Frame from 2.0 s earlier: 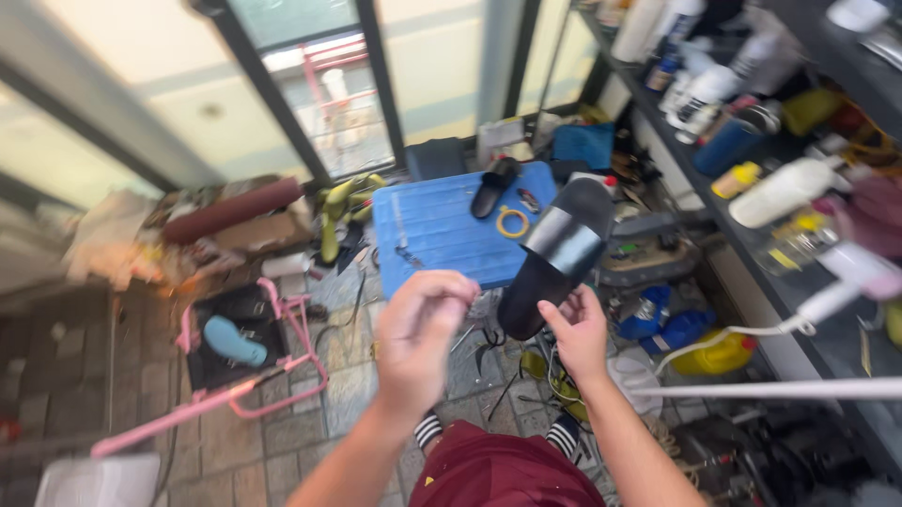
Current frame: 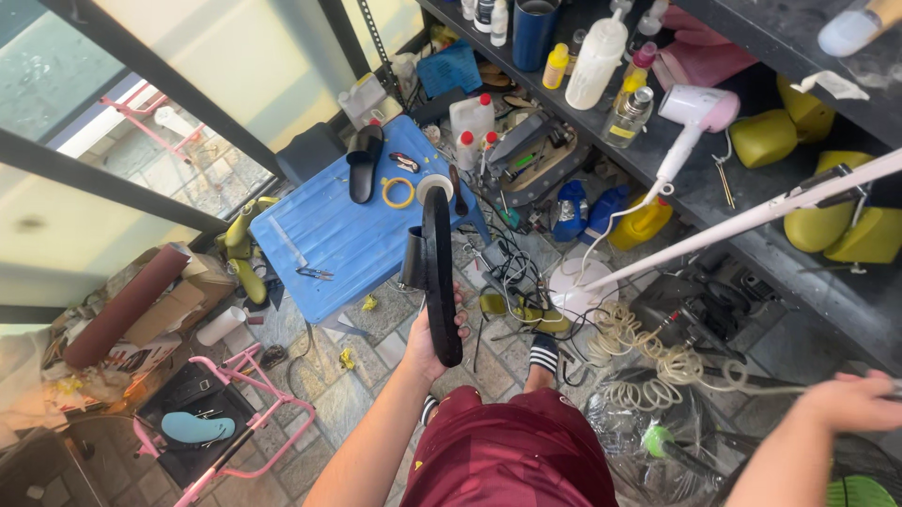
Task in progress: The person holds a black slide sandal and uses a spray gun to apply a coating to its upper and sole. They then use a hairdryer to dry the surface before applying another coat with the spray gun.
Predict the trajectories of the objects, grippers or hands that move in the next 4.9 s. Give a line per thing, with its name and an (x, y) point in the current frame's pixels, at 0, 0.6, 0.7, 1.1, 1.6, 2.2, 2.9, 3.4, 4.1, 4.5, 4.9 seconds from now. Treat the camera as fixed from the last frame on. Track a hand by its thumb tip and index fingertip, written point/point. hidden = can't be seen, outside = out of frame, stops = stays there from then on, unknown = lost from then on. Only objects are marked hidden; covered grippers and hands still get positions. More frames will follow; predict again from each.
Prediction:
black slide sandal: (435, 275) (496, 273) (497, 278) (464, 291) (438, 316) (429, 323) (423, 313) (406, 299) (402, 319) (424, 314) (426, 306)
silver spray gun with cup: hidden (654, 337) (638, 319) (589, 305) (551, 311) (544, 311) (541, 310) (509, 291) (497, 272) (520, 254) (517, 251)
left hand: (438, 296)/(454, 287) (484, 301)/(484, 291) (486, 304)/(485, 294) (448, 337)/(398, 309) (416, 335)/(408, 272) (411, 338)/(397, 283) (433, 352)/(425, 320) (397, 313)/(402, 299) (397, 326)/(407, 306) (417, 347)/(424, 333) (382, 326)/(414, 293)
right hand: (874, 390)/outside (553, 344)/(581, 338) (530, 341)/(562, 328) (490, 336)/(520, 325) (468, 353)/(497, 343) (462, 358)/(489, 349) (460, 355)/(486, 345) (479, 322)/(477, 320) (474, 296)/(464, 284) (476, 279)/(491, 269) (473, 277)/(482, 269)

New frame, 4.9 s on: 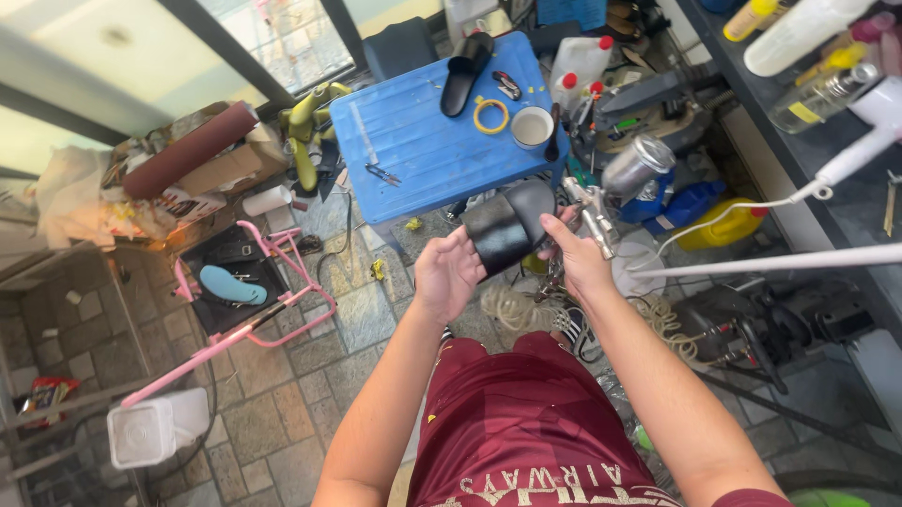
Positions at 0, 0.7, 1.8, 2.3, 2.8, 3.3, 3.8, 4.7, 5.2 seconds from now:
black slide sandal: (496, 234) (407, 200) (421, 196) (418, 196) (415, 193) (409, 190) (409, 185) (416, 183) (422, 178)
silver spray gun with cup: (606, 204) (536, 224) (517, 228) (536, 224) (513, 237) (499, 252) (492, 259) (511, 249) (497, 281)
left hand: (452, 239)/(488, 216) (340, 200)/(366, 217) (357, 163)/(415, 163) (354, 164)/(409, 160) (350, 166)/(402, 160) (346, 165)/(398, 158) (344, 164)/(395, 156) (353, 163)/(402, 154) (361, 162)/(409, 152)
right hand: (550, 219)/(561, 214) (521, 256)/(528, 254) (501, 256)/(511, 266) (512, 248)/(514, 252) (496, 266)/(507, 272) (489, 285)/(500, 291) (482, 292)/(491, 294) (495, 275)/(510, 283) (490, 311)/(504, 322)

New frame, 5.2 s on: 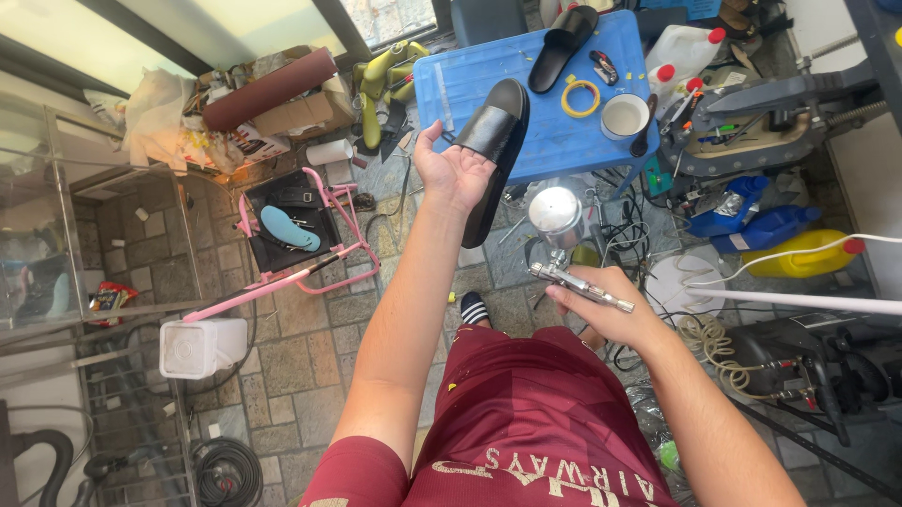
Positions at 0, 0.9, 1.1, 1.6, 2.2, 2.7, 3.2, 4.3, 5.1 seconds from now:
black slide sandal: (493, 149) (564, 115) (568, 126) (536, 113) (543, 117) (529, 119) (524, 124) (506, 170) (494, 180)
silver spray gun with cup: (561, 262) (621, 237) (624, 252) (592, 245) (597, 252) (599, 245) (601, 248) (648, 224) (640, 228)
left hand: (437, 124)/(483, 121) (523, 52)/(561, 81) (534, 70)/(547, 113) (485, 78)/(535, 83) (489, 83)/(536, 86) (477, 86)/(522, 88) (470, 92)/(517, 92) (482, 132)/(510, 150) (474, 137)/(494, 159)
right hand: (550, 291)/(562, 304) (601, 275)/(606, 279) (609, 292)/(611, 290) (578, 277)/(584, 287) (578, 274)/(589, 284) (581, 273)/(589, 281) (580, 276)/(588, 285) (620, 250)/(621, 250) (613, 255)/(616, 271)

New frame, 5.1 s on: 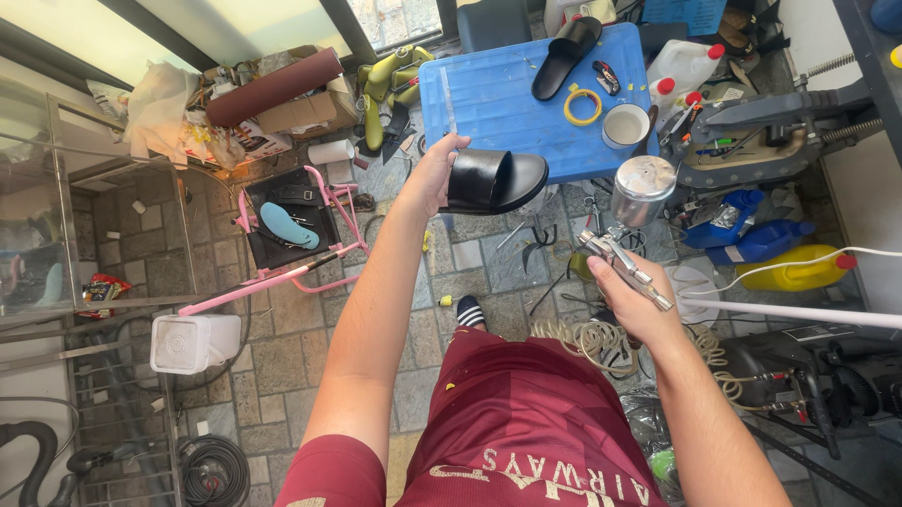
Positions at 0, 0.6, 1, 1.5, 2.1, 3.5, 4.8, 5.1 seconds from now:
black slide sandal: (482, 182) (484, 182) (485, 183) (479, 187) (476, 237) (523, 186) (505, 184) (507, 182)
silver spray gun with cup: (620, 234) (601, 245) (594, 250) (622, 237) (612, 260) (602, 256) (628, 252) (600, 264)
left hand: (463, 137)/(483, 161) (468, 140)/(475, 148) (469, 140)/(474, 146) (490, 159)/(479, 172) (517, 215)/(493, 210) (529, 132)/(521, 177) (489, 114)/(505, 164) (468, 113)/(507, 154)
right hand: (593, 260)/(595, 276) (579, 272)/(582, 277) (574, 278)/(574, 281) (595, 264)/(599, 280) (594, 287)/(600, 302) (583, 289)/(586, 297) (594, 269)/(603, 283) (576, 281)/(583, 293)

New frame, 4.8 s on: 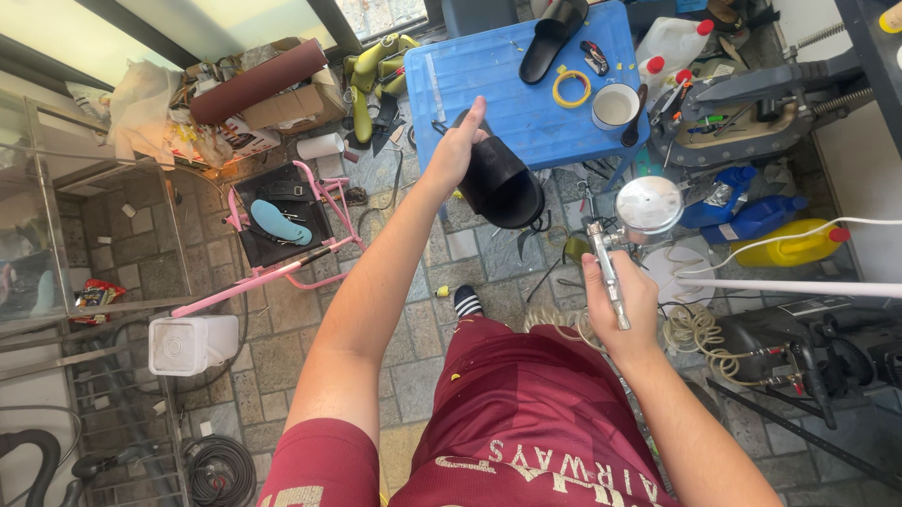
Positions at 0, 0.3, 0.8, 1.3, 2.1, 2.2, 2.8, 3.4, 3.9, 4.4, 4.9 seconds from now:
black slide sandal: (495, 175) (497, 173) (482, 201) (535, 198) (519, 202) (517, 202) (513, 206) (517, 196) (508, 211) (524, 216) (544, 224)
silver spray gun with cup: (620, 239) (593, 252) (619, 258) (635, 254) (636, 242) (632, 244) (660, 228) (611, 251) (638, 230) (703, 203) (674, 198)
left hand: (475, 103)/(494, 154) (454, 103)/(496, 144) (503, 171)/(482, 184) (555, 163)/(529, 185) (542, 168)/(491, 174) (540, 169)/(490, 174) (536, 174)/(486, 178) (531, 162)/(516, 186) (529, 212)/(509, 210) (536, 229)/(522, 222) (542, 279)/(514, 250)
right hand: (586, 258)/(597, 272) (569, 271)/(577, 283) (600, 285)/(606, 300) (613, 283)/(623, 301) (610, 270)/(614, 287) (609, 273)/(616, 298) (627, 248)/(630, 269) (593, 280)/(599, 299) (617, 260)/(624, 280) (642, 215)/(645, 222) (604, 209)/(621, 206)

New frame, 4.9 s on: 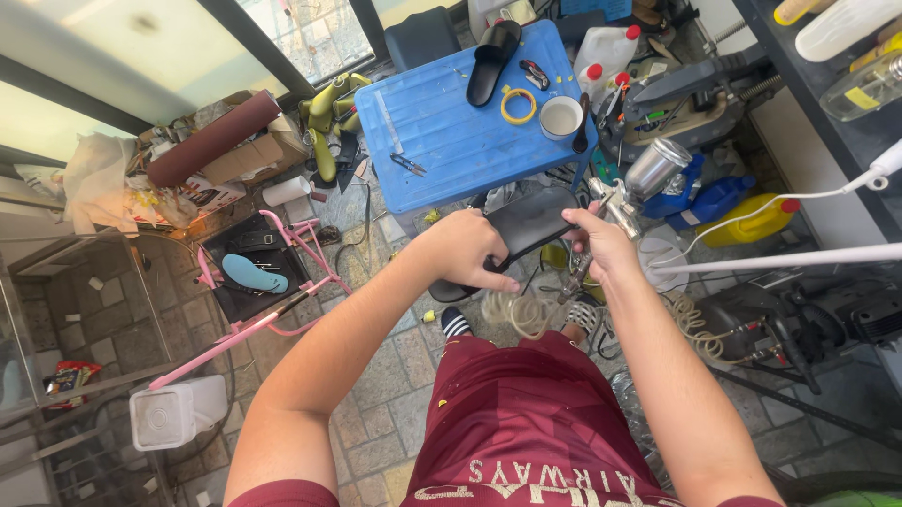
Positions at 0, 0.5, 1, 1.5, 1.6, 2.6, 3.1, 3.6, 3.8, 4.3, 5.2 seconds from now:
black slide sandal: (510, 237) (516, 221) (503, 217) (483, 207) (475, 203) (454, 193) (453, 195) (458, 168) (460, 169) (469, 172) (474, 186)
silver spray gun with cup: (631, 194) (637, 215) (617, 213) (598, 208) (600, 207) (558, 241) (578, 225) (559, 249) (547, 249) (566, 225) (569, 215)
left hand: (513, 291)/(483, 267) (533, 216)/(498, 200) (499, 207)/(483, 200) (473, 193)/(457, 187) (466, 190)/(449, 184) (443, 182)/(430, 177) (445, 184)/(431, 172) (446, 202)/(456, 172) (450, 200)/(463, 170) (455, 199)/(466, 163) (456, 212)/(473, 186)
right hand: (568, 213)/(584, 208) (561, 227)/(584, 221) (542, 232)/(571, 223) (547, 233)/(552, 239) (555, 232)/(558, 242) (545, 275)/(564, 297) (555, 255)/(565, 273) (552, 280)/(569, 298) (543, 282)/(562, 299) (546, 254)/(549, 256) (551, 246)/(553, 246)

